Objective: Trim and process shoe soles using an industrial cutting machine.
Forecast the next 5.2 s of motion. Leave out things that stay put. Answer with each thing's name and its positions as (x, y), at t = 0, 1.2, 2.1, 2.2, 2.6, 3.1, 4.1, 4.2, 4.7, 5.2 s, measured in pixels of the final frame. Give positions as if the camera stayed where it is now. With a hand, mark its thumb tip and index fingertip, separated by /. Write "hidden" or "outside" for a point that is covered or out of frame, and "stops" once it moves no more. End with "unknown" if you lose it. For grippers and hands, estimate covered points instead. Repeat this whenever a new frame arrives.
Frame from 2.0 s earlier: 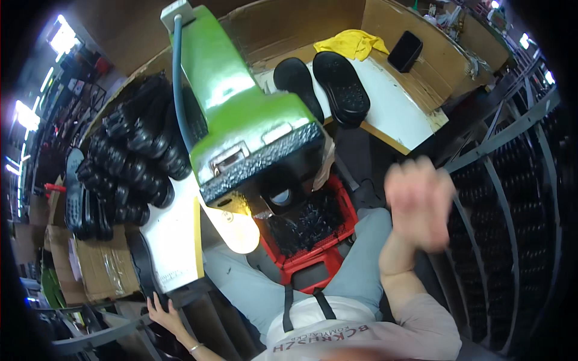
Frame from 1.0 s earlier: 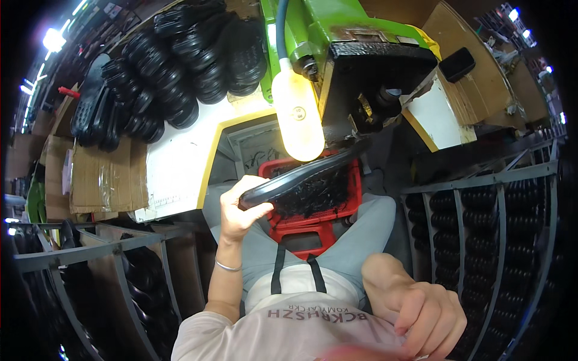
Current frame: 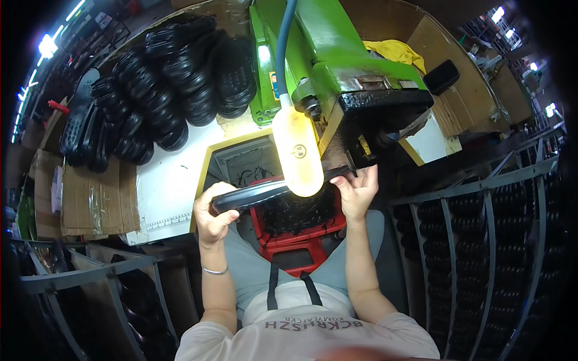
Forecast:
black rubber shoe sole: (280, 189) (319, 180) (336, 177) (340, 178) (330, 177) (348, 172) (357, 171) (354, 173) (299, 187) (280, 186)
left hand: (241, 214)/(234, 195) (315, 190)/(305, 174) (318, 183)/(299, 173) (314, 184)/(297, 174) (283, 192)/(268, 183) (312, 186)/(290, 176) (320, 178)/(304, 174) (317, 180)/(299, 176) (268, 195)/(252, 186) (240, 208)/(230, 198)
right hand: (330, 177)/(361, 148) (334, 185)/(338, 175) (351, 179)/(366, 171) (361, 178)/(382, 169) (359, 178)/(392, 160) (376, 171)/(403, 156) (384, 166)/(407, 151) (383, 167)/(404, 153) (362, 178)/(387, 155) (313, 189)/(333, 166)

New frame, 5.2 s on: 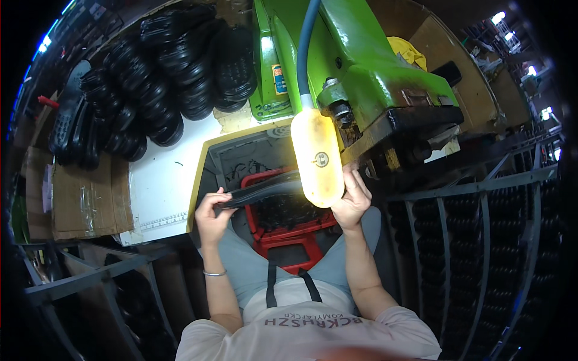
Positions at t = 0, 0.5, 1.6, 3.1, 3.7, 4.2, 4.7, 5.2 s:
black rubber shoe sole: (282, 185) (325, 179) (348, 182) (353, 179) (384, 150) (346, 69) (347, 53) hidden
black rubber shoe sole: (176, 23) (176, 23) (176, 23) (176, 23) (176, 23) (201, 16) (162, 26) (122, 12)
left hand: (239, 206)/(228, 196) (308, 190)/(297, 176) (305, 203)/(291, 176) (283, 202)/(277, 179) (232, 166)/(225, 156) (190, 21)/(182, 21) (138, 48)/(128, 51) (84, 87)/(82, 86)
right hand: (316, 188)/(338, 166) (318, 180)/(322, 163) (380, 179)/(397, 165) (380, 181)/(407, 164) (376, 179)/(388, 144) (355, 89)/(356, 79) (338, 150)/(342, 140) (321, 172)/(322, 165)

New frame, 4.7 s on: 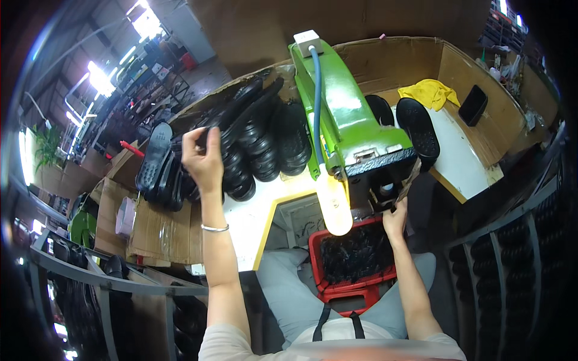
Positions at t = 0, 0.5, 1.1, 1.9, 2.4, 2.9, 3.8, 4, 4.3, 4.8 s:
black rubber shoe sole: (229, 110) (197, 100) (359, 242) (333, 233) (366, 227) (364, 231) (386, 227) (377, 225) (375, 223) (389, 226)
left hand: (215, 128)/(208, 129) (180, 151)/(177, 150) (316, 265)/(310, 248) (297, 250)/(284, 237) (354, 237)/(348, 225) (365, 241)/(359, 229) (367, 239)/(359, 228) (376, 232)/(366, 223) (372, 231)/(357, 227) (366, 236)/(356, 228)
right hand: (385, 202)/(388, 193) (372, 224)/(373, 218) (399, 233)/(423, 203) (362, 230)/(392, 200) (358, 233)/(379, 215) (377, 238)/(379, 227) (408, 232)/(421, 220) (384, 237)/(384, 226) (359, 243)/(360, 235) (413, 225)/(432, 215)

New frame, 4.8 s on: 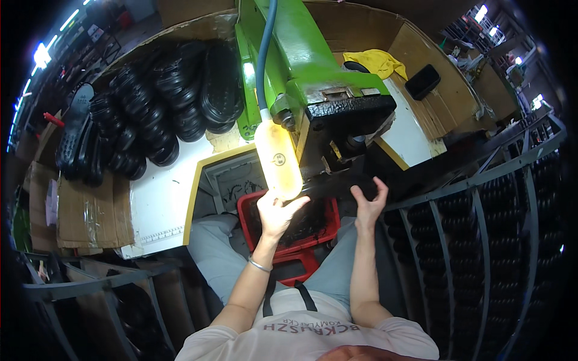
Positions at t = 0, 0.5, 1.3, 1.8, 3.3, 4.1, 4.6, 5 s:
black rubber shoe sole: (329, 188) (320, 183) (344, 172) (293, 195) (327, 184) (295, 211) (288, 209) (322, 188)
left hand: (304, 198)/(294, 190) (274, 202)/(260, 191) (306, 192)/(284, 182) (253, 213)/(229, 204) (278, 214)/(264, 190) (235, 193)/(253, 204) (294, 216)/(293, 204) (285, 209)/(267, 199)
right hand: (353, 188)/(373, 178) (358, 179)/(382, 158) (387, 169)/(410, 152) (342, 183)/(366, 161) (363, 178)/(382, 169) (322, 210)/(325, 202) (314, 220)/(328, 183) (381, 183)/(381, 160)

